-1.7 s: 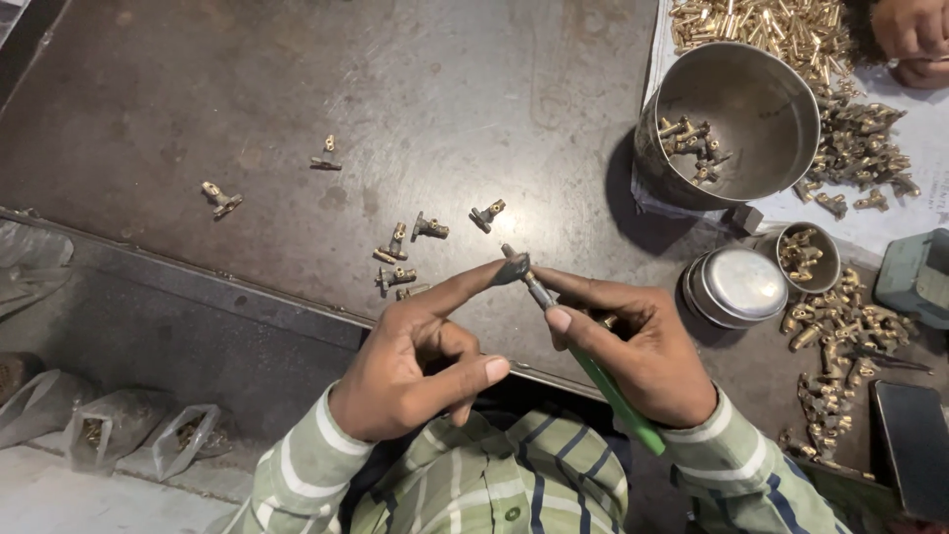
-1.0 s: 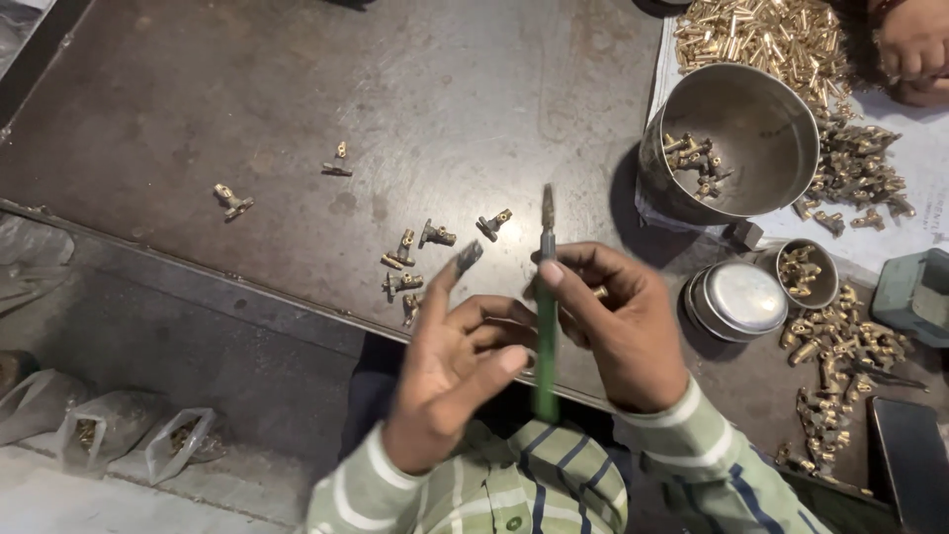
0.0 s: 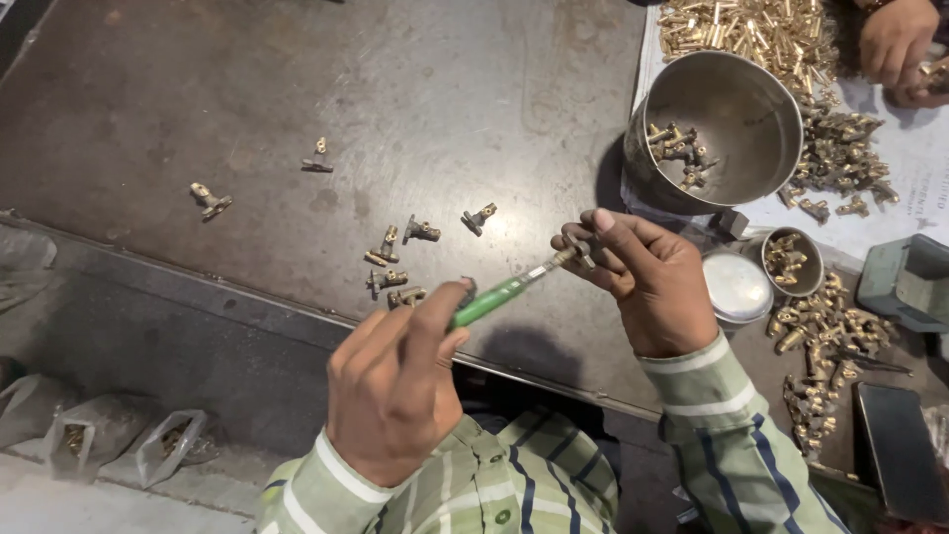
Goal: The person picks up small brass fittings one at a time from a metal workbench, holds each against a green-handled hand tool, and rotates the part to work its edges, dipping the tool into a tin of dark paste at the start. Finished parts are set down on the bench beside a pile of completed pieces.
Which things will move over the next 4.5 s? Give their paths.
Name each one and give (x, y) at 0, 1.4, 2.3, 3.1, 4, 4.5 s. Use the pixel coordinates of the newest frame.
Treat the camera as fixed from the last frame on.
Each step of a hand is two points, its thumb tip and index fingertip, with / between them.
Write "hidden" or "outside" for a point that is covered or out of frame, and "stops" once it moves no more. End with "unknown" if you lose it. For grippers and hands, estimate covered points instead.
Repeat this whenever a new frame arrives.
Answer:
green-handled hand tool: (486, 303) (491, 314) (482, 314) (479, 315) (464, 309) (421, 310)
small brass valve fitting: (580, 249) (558, 254) (572, 264) (570, 250) (627, 215) hidden
left hand: (456, 325)/(456, 279) (474, 333)/(457, 288) (469, 324)/(446, 269) (473, 323)/(446, 272) (449, 323)/(424, 273) (408, 325)/(379, 283)
right hand: (611, 224)/(586, 220) (581, 244)/(563, 239) (583, 246)/(562, 229) (605, 238)/(581, 222) (641, 218)/(632, 200) (524, 209)/(520, 193)

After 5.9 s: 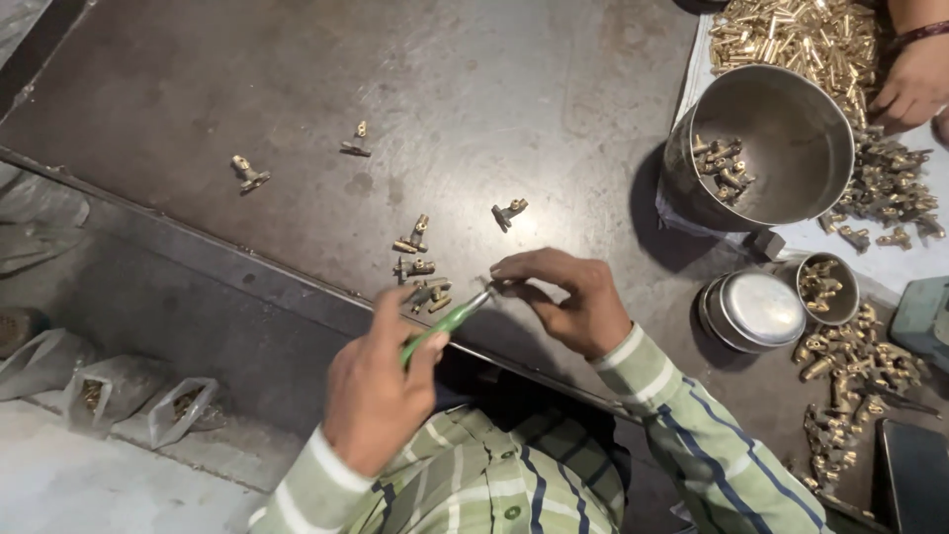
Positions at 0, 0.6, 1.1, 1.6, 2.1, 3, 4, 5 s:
green-handled hand tool: (445, 325) (461, 329) (566, 343) (607, 396) (618, 391) (560, 326) (511, 299) (524, 318)
small brass valve fitting: (504, 283) (522, 263) hidden hidden hidden hidden (593, 269) (600, 254)
left hand: (436, 336)/(413, 292) (440, 348)/(418, 305) (505, 348)/(503, 285) (511, 378)/(527, 262) (492, 358)/(520, 270) (519, 346)/(492, 251) (469, 313)/(462, 284) (496, 328)/(494, 295)
right hand: (514, 292)/(498, 268) (542, 258)/(527, 244) (579, 301)/(549, 288) (577, 337)/(546, 301) (588, 331)/(559, 295) (572, 271)/(550, 265) (622, 256)/(601, 242) (620, 249)/(602, 236)

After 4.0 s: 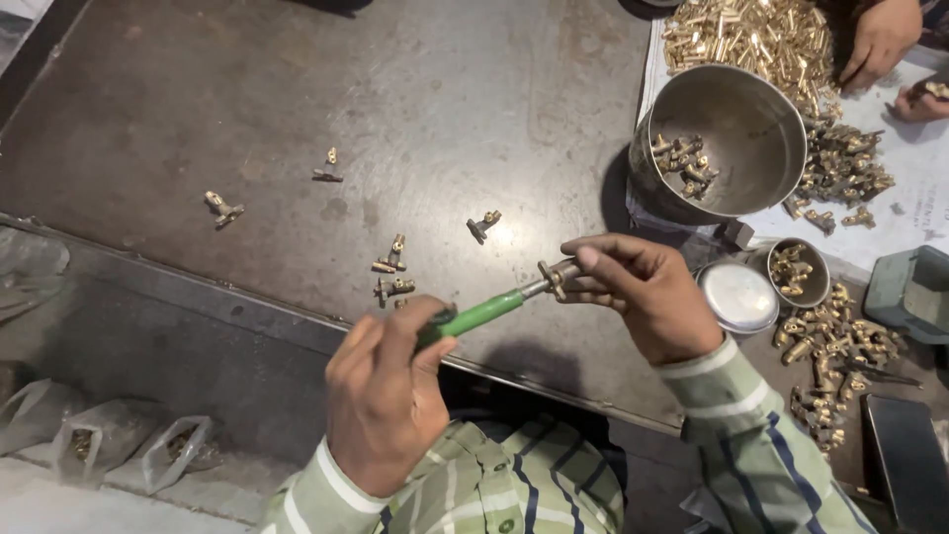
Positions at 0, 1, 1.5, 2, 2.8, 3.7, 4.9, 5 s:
green-handled hand tool: (482, 313) (502, 329) (489, 325) (472, 305) (485, 337) (456, 329) (334, 338) (323, 343)
small brass valve fitting: (562, 276) (566, 261) (616, 231) (547, 262) (574, 288) (762, 114) hidden hidden
small brass valve fitting: (394, 252) (394, 252) (394, 252) (394, 252) (394, 252) (394, 252) (409, 240) (413, 239)
left hand: (442, 330)/(431, 303) (475, 341)/(471, 309) (471, 342)/(457, 305) (436, 336)/(447, 309) (471, 346)/(444, 298) (447, 341)/(414, 303) (327, 350)/(285, 329) (316, 357)/(276, 334)
right hand: (592, 260)/(572, 248) (589, 253)/(571, 243) (651, 210)/(629, 203) (571, 258)/(553, 261) (626, 276)/(593, 290) (788, 105)/(780, 103) (410, 245)/(414, 234) (416, 238)/(414, 233)

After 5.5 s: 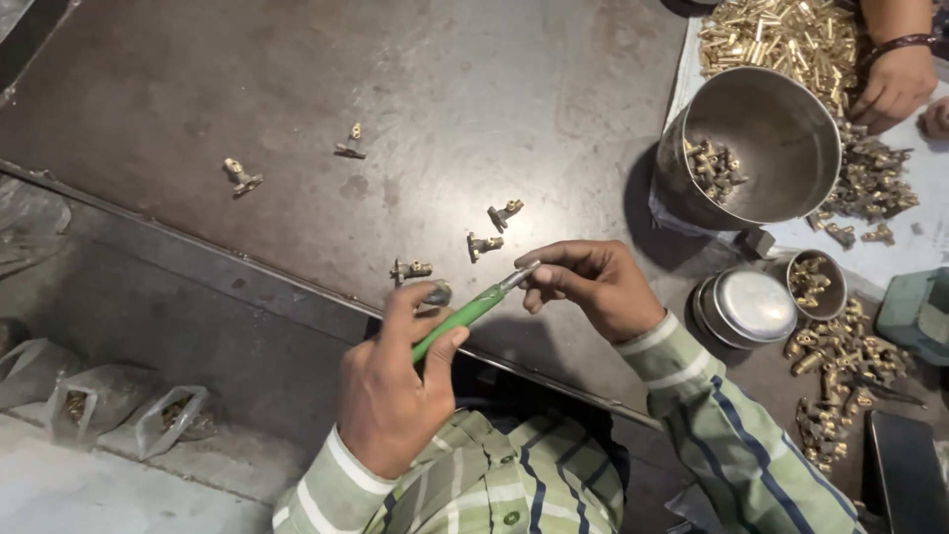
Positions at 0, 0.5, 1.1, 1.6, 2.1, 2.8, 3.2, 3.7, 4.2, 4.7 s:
green-handled hand tool: (464, 316) (464, 315) (426, 336) (422, 320) (427, 373) (489, 341) (604, 358) (620, 403) (614, 397) (593, 370)
small brass valve fitting: (483, 245) (483, 245) (483, 245) (506, 258) (494, 314) (576, 307) hidden hidden hidden hidden
left hand: (455, 328)/(432, 289) (442, 343)/(435, 300) (417, 350)/(393, 309) (412, 339)/(391, 304) (415, 389)/(391, 355) (472, 347)/(448, 301) (496, 365)/(487, 289) (474, 346)/(527, 284) (511, 360)/(516, 282) (523, 344)/(503, 237)
right hand: (543, 270)/(525, 262) (551, 262)/(535, 278) (504, 270)/(496, 301) (515, 263)/(509, 246) (508, 316)/(496, 277) (586, 266)/(558, 256) (592, 312)/(568, 292) (586, 355)/(557, 315) (585, 352)/(557, 312) (572, 323)/(546, 282)

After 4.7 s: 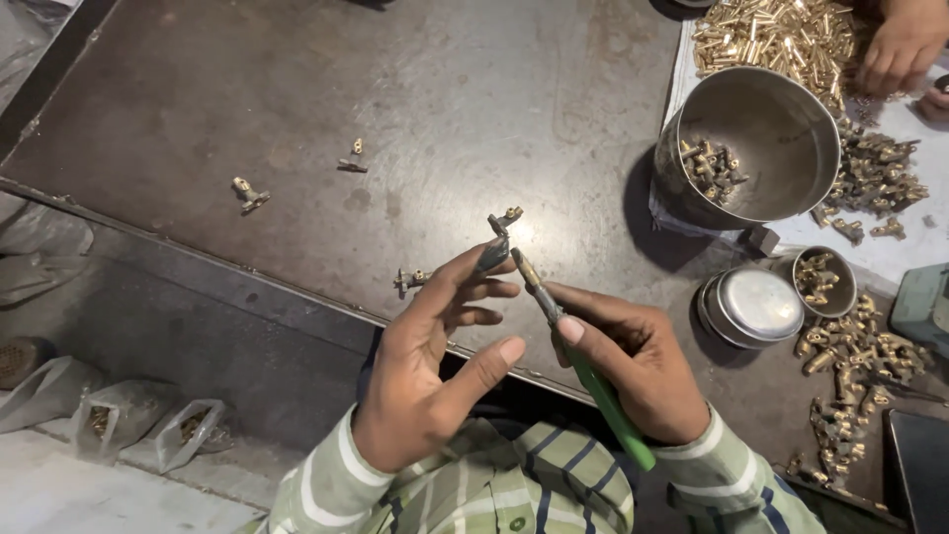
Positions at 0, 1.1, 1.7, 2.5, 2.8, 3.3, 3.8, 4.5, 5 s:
green-handled hand tool: (590, 374) (542, 304) (511, 310) (492, 315) (486, 313) (492, 317) (509, 320) (504, 323) (501, 303)
small brass valve fitting: hidden hidden (603, 262) (577, 268) (560, 260) (572, 271) (577, 266) (590, 253) (565, 271)
left hand: (515, 349)/(494, 245) (523, 364)/(492, 275) (480, 331)/(474, 296) (461, 340)/(448, 306) (452, 341)/(447, 303) (460, 343)/(449, 315) (491, 337)/(483, 303) (489, 331)/(461, 286) (453, 333)/(470, 303)
right hand: (568, 328)/(542, 288) (551, 264)/(534, 253) (639, 242)/(606, 231) (604, 261)/(583, 250) (594, 266)/(571, 260) (600, 253)/(576, 251) (604, 254)/(583, 250) (626, 237)/(606, 226) (586, 269)/(570, 262)

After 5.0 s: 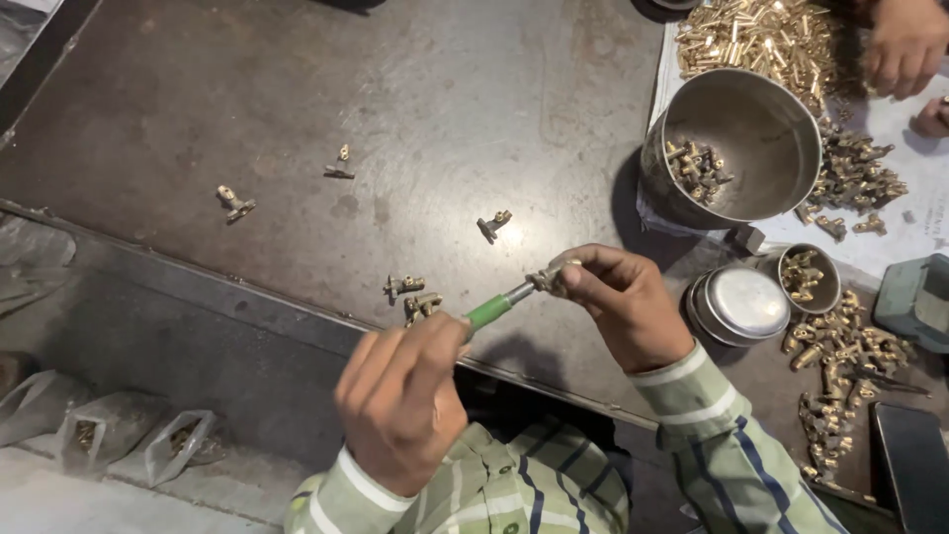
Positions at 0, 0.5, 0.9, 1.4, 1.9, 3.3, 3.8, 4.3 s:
green-handled hand tool: (486, 311) (501, 345) (491, 338) (470, 331) (468, 324) (418, 344) (494, 340) (434, 328)
small brass valve fitting: (552, 276) (604, 260) (572, 284) (550, 286) (736, 151) hidden hidden hidden
left hand: (439, 342)/(454, 313) (474, 346)/(480, 314) (475, 351)/(456, 302) (454, 347)/(433, 308) (449, 341)/(426, 297) (403, 360)/(375, 321) (466, 370)/(478, 324) (413, 347)/(392, 308)
right hand: (573, 273)/(557, 267) (639, 254)/(618, 241) (597, 283)/(570, 265) (570, 280)/(555, 272) (817, 125)/(821, 97) (539, 297)/(534, 295) (557, 301)/(542, 296) (518, 236)/(513, 224)

